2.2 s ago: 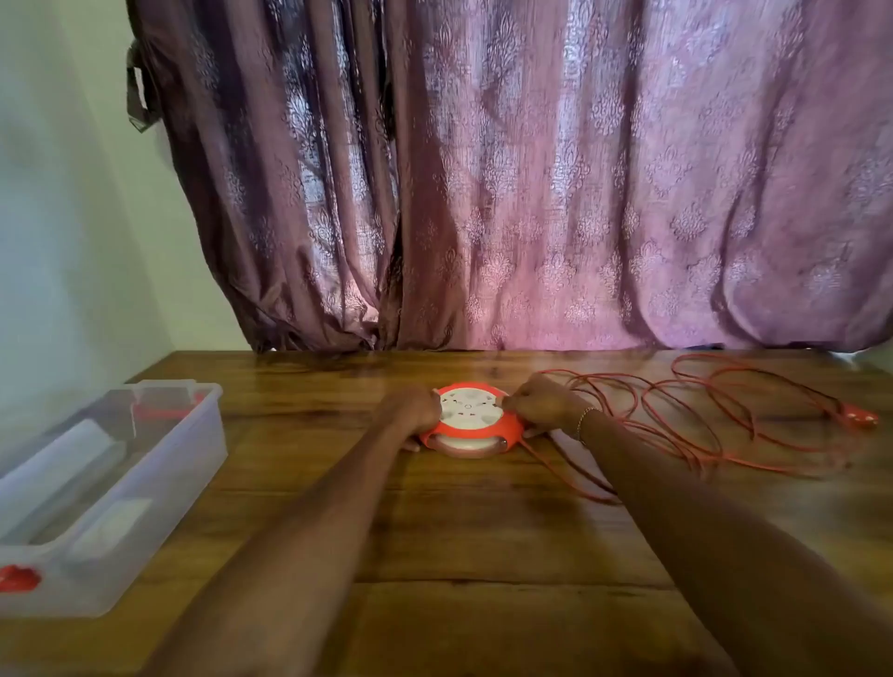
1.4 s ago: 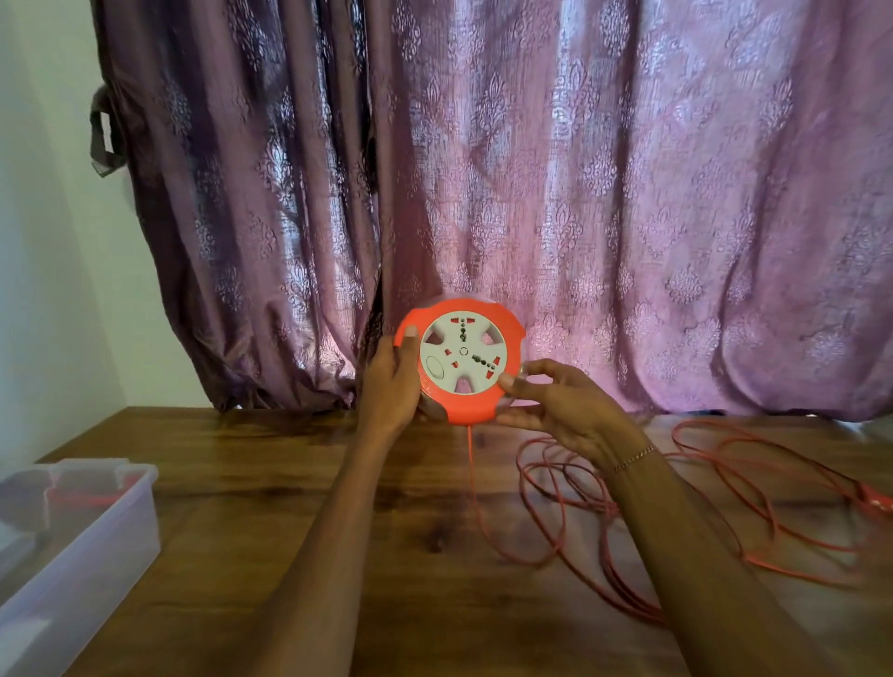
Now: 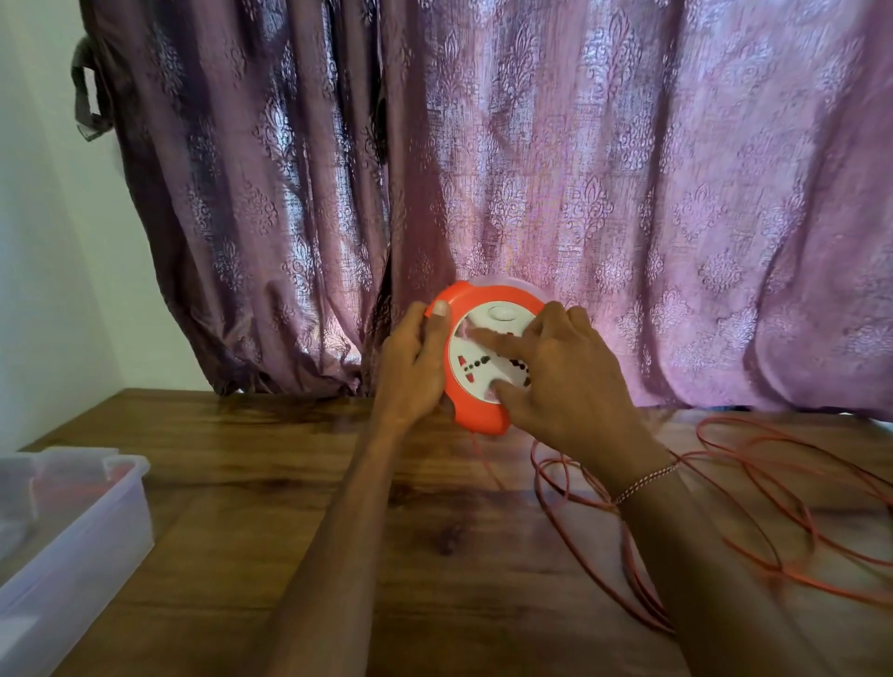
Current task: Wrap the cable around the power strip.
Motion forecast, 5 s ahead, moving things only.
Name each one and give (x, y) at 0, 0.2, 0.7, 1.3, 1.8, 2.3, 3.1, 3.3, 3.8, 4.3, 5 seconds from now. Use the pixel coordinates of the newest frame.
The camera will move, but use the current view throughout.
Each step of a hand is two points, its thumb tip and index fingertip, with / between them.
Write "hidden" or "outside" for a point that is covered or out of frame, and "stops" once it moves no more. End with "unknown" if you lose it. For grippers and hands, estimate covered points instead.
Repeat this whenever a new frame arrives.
right hand: (493, 378)/(472, 322) (487, 346)/(505, 309) (506, 384)/(462, 351) (526, 364)/(474, 358) (487, 369)/(487, 310) (535, 376)/(477, 362) (482, 346)/(501, 299) (508, 355)/(491, 323) (499, 382)/(462, 361) (494, 364)/(500, 309) (487, 376)/(485, 312)

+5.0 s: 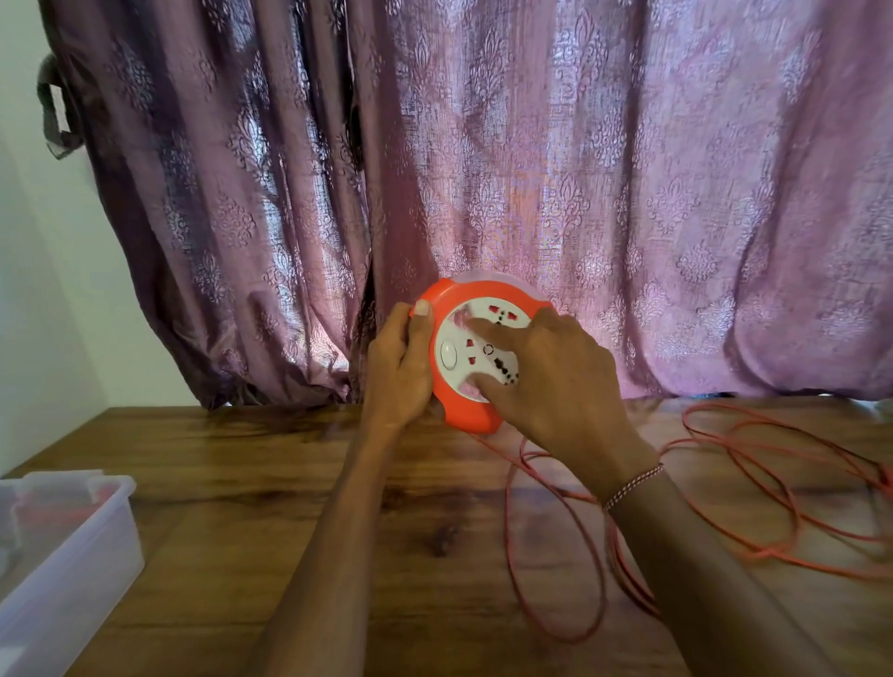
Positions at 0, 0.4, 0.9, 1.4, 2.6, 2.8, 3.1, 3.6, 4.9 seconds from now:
right hand: (470, 377)/(466, 314) (511, 361)/(471, 351) (482, 381)/(463, 319) (507, 359)/(471, 346) (508, 383)/(456, 365) (491, 375)/(455, 334) (472, 354)/(476, 308) (505, 380)/(457, 362) (476, 342)/(502, 309)

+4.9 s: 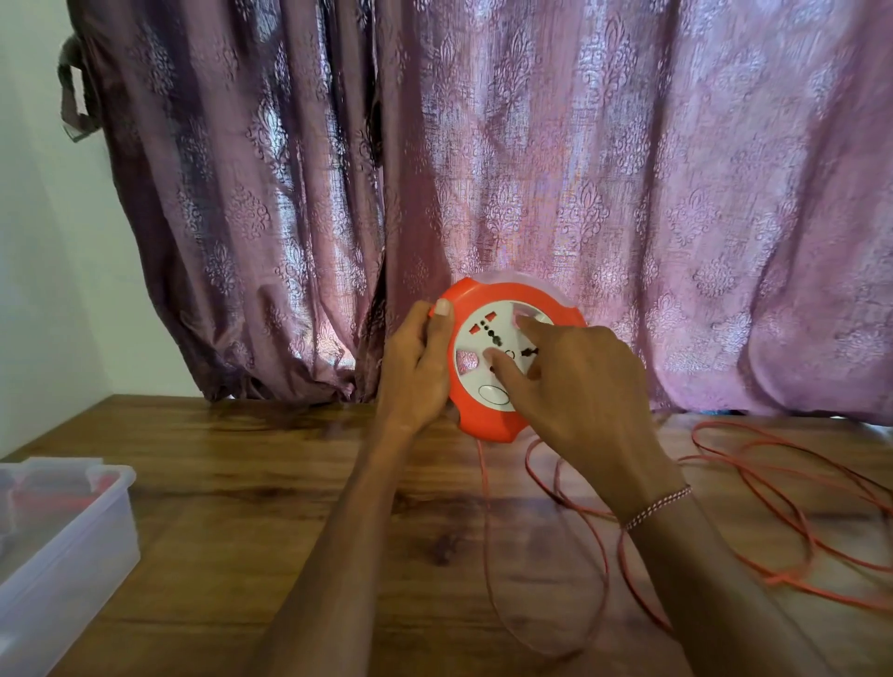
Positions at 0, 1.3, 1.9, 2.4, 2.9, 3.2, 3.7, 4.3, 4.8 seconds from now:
right hand: (493, 346)/(519, 314) (527, 359)/(496, 348) (484, 368)/(502, 302) (523, 397)/(466, 365) (476, 371)/(500, 306) (514, 364)/(488, 355) (507, 386)/(475, 328) (532, 387)/(475, 372) (486, 355)/(515, 304)

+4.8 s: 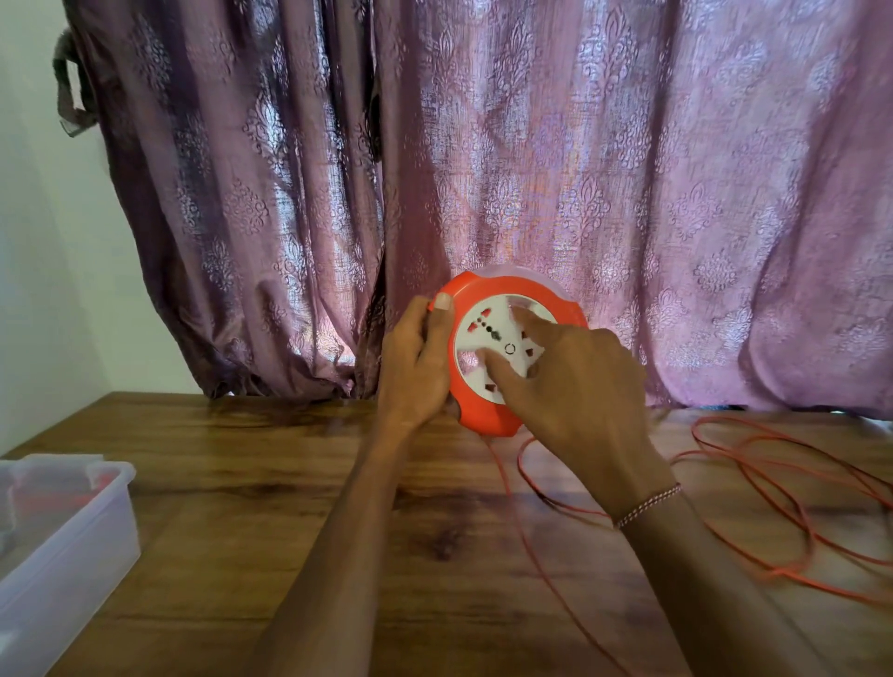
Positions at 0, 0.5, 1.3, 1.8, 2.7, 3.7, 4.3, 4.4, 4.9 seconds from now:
right hand: (487, 351)/(515, 299) (529, 374)/(473, 347) (516, 362)/(494, 330) (492, 384)/(464, 335) (521, 403)/(469, 362) (517, 402)/(468, 354) (488, 350)/(513, 305) (506, 352)/(508, 322) (502, 374)/(472, 344)

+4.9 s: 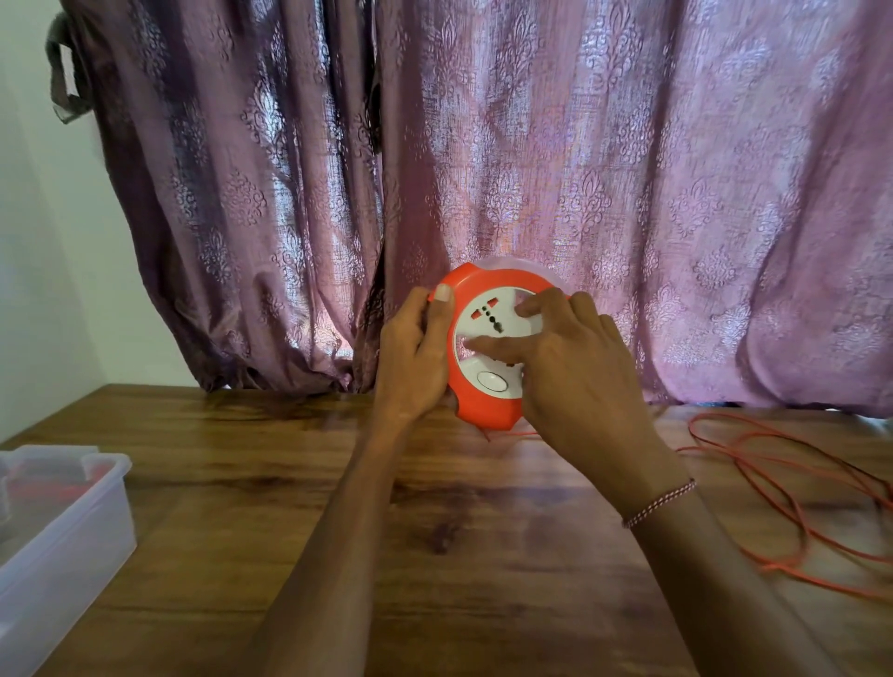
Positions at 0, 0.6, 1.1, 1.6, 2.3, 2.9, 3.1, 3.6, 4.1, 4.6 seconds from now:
right hand: (503, 367)/(472, 337) (511, 341)/(506, 302) (520, 372)/(470, 334) (502, 332)/(515, 294) (490, 371)/(495, 301) (519, 385)/(472, 352) (511, 369)/(473, 344) (503, 335)/(522, 301) (532, 373)/(474, 333) (499, 343)/(512, 302)

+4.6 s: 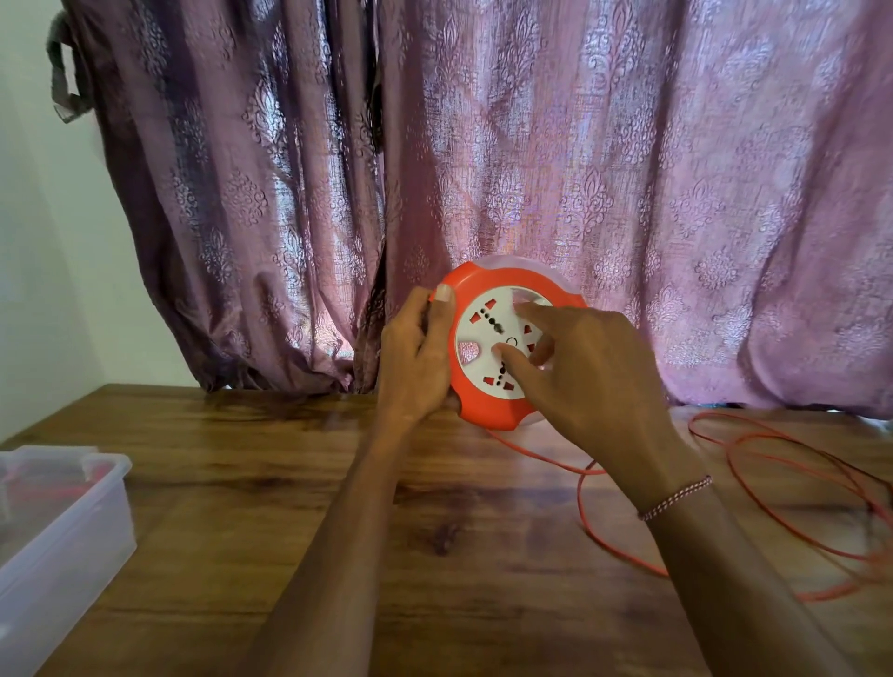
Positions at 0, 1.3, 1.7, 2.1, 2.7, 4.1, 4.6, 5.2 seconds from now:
right hand: (502, 344)/(514, 302) (532, 377)/(479, 367) (512, 374)/(471, 333) (491, 352)/(505, 300) (510, 370)/(472, 325) (503, 347)/(511, 307) (519, 377)/(472, 345) (526, 353)/(501, 314)

